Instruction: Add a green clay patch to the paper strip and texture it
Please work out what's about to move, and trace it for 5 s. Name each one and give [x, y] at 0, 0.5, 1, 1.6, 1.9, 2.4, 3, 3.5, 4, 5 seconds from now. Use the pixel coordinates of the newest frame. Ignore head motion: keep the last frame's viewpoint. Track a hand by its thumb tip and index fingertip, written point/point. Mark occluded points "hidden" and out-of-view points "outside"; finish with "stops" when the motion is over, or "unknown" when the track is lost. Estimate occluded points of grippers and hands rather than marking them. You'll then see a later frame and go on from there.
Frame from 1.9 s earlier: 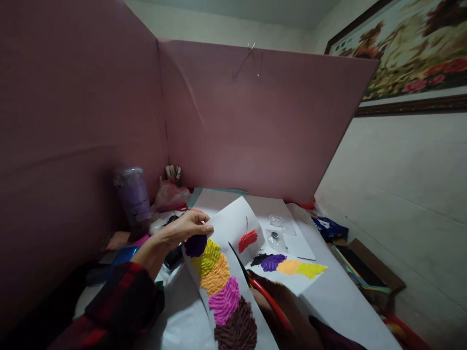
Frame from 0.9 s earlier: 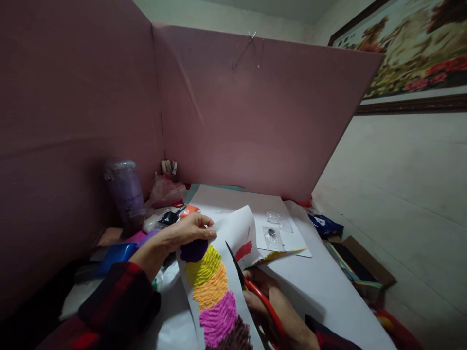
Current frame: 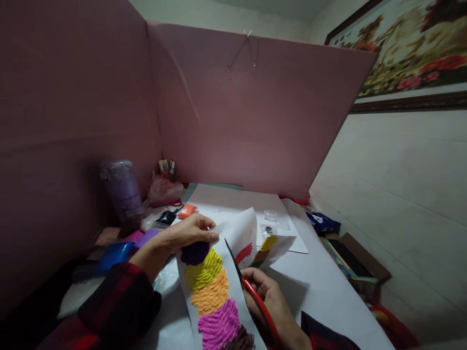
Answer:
paper strip with purple, yellow, orange, pink and brown clay patches: [219, 326] [217, 333] [220, 337] [226, 338] [227, 339] [229, 342] [228, 344] [228, 340] [201, 315] [202, 319]
paper strip with red, black, purple, orange and yellow clay patches: [258, 252] [256, 251] [260, 259] [263, 268] [263, 267] [262, 268] [262, 272] [263, 272] [263, 272] [260, 268]
red and yellow handled scissors: [247, 287] [244, 290] [247, 294] [252, 303] [254, 310] [244, 292] [242, 293] [244, 288] [308, 267] [329, 252]
left hand: [223, 238]/[210, 240] [224, 240]/[209, 243] [225, 244]/[211, 247] [229, 245]/[213, 249] [231, 238]/[216, 249] [230, 245]/[215, 253] [229, 246]/[212, 255] [225, 247]/[213, 255] [210, 228]/[207, 224] [253, 240]/[251, 234]
right hand: [227, 294]/[235, 283] [228, 299]/[233, 282] [230, 302]/[233, 290] [230, 303]/[230, 283] [228, 294]/[230, 280] [233, 298]/[232, 284] [228, 296]/[231, 284] [234, 285]/[235, 281] [300, 255]/[300, 245] [320, 242]/[319, 234]

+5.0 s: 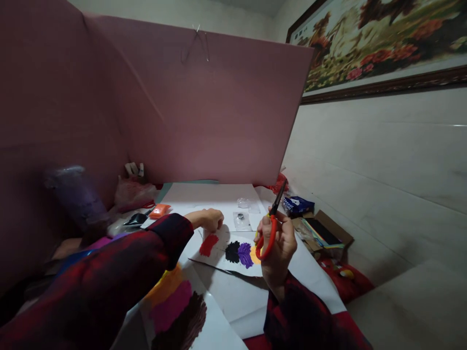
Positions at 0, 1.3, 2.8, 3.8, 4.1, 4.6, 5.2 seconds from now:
paper strip with purple, yellow, orange, pink and brown clay patches: [172, 307] [172, 307] [172, 307] [197, 277] [196, 275] [192, 270] [190, 270]
paper strip with red, black, purple, orange and yellow clay patches: [232, 252] [189, 197] stops
red and yellow handled scissors: [269, 224] [241, 231] [215, 198] stops
left hand: [225, 228]/[224, 224] [186, 188]/[183, 187] [133, 314]/[151, 295] [181, 258]/[184, 254] [180, 261]/[184, 253] [179, 265]/[186, 260] [177, 269]/[183, 257]
right hand: [265, 217]/[268, 211] [232, 232]/[235, 221] [211, 197]/[214, 197] [213, 255]/[220, 257] [213, 247]/[214, 245] [213, 245]/[210, 238] [213, 246]/[208, 243]

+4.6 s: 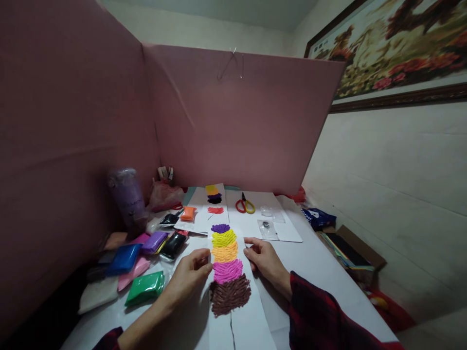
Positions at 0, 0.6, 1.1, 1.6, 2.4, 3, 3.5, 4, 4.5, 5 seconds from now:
bag of green clay: [145, 289] [145, 289] [145, 289] [145, 289] [148, 287] [166, 280] [212, 241] [192, 235] [218, 254] [223, 259]
left hand: [217, 264]/[221, 261] [212, 269]/[214, 258] [210, 265]/[211, 250] [208, 269]/[212, 253] [145, 291]/[162, 271] [165, 282]/[176, 259] [208, 246]/[210, 231] [196, 238]/[191, 225] [214, 259]/[221, 245] [220, 264]/[226, 252]
right hand: [244, 249]/[238, 242] [243, 250]/[237, 247] [243, 248]/[239, 240] [246, 249]/[241, 240] [250, 248]/[245, 247] [253, 252]/[248, 247] [258, 256]/[251, 249] [258, 259]/[250, 252] [247, 272]/[237, 265] [240, 275]/[234, 266]

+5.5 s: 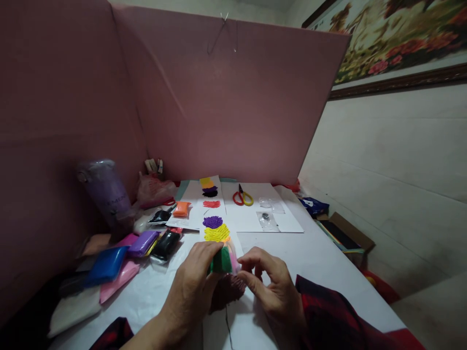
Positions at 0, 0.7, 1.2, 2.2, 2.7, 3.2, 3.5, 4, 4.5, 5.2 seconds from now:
bag of green clay: [223, 260] [224, 265] [225, 268] [225, 268] [227, 276] [228, 275] [230, 277] [230, 273] [232, 282] [232, 282]
left hand: [217, 264]/[226, 253] [217, 266]/[228, 252] [221, 272]/[229, 256] [216, 274]/[229, 254] [223, 281]/[232, 266] [224, 278]/[239, 260] [226, 280]/[243, 262] [228, 274]/[238, 259] [233, 279]/[244, 261] [226, 272]/[240, 263]
right hand: [242, 273]/[239, 268] [237, 264]/[243, 269] [239, 270]/[246, 278] [238, 268]/[228, 261] [239, 283]/[233, 280] [236, 285]/[235, 285] [233, 289]/[240, 287] [233, 276]/[231, 273] [235, 282]/[243, 280] [232, 293]/[235, 288]

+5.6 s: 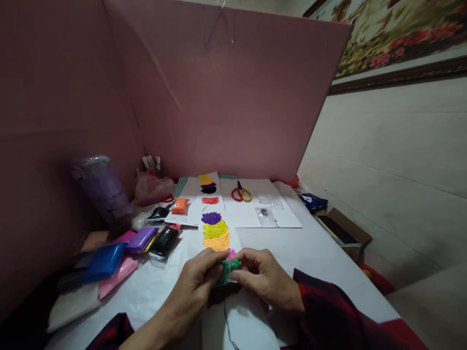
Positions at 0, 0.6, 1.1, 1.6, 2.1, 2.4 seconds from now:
bag of green clay: [227, 271] [228, 271] [230, 276] [226, 277] [222, 279] [222, 279]
left hand: [223, 264]/[234, 257] [223, 263]/[235, 257] [228, 270]/[241, 263] [233, 265]/[237, 262] [230, 262]/[234, 261] [229, 263]/[232, 261]

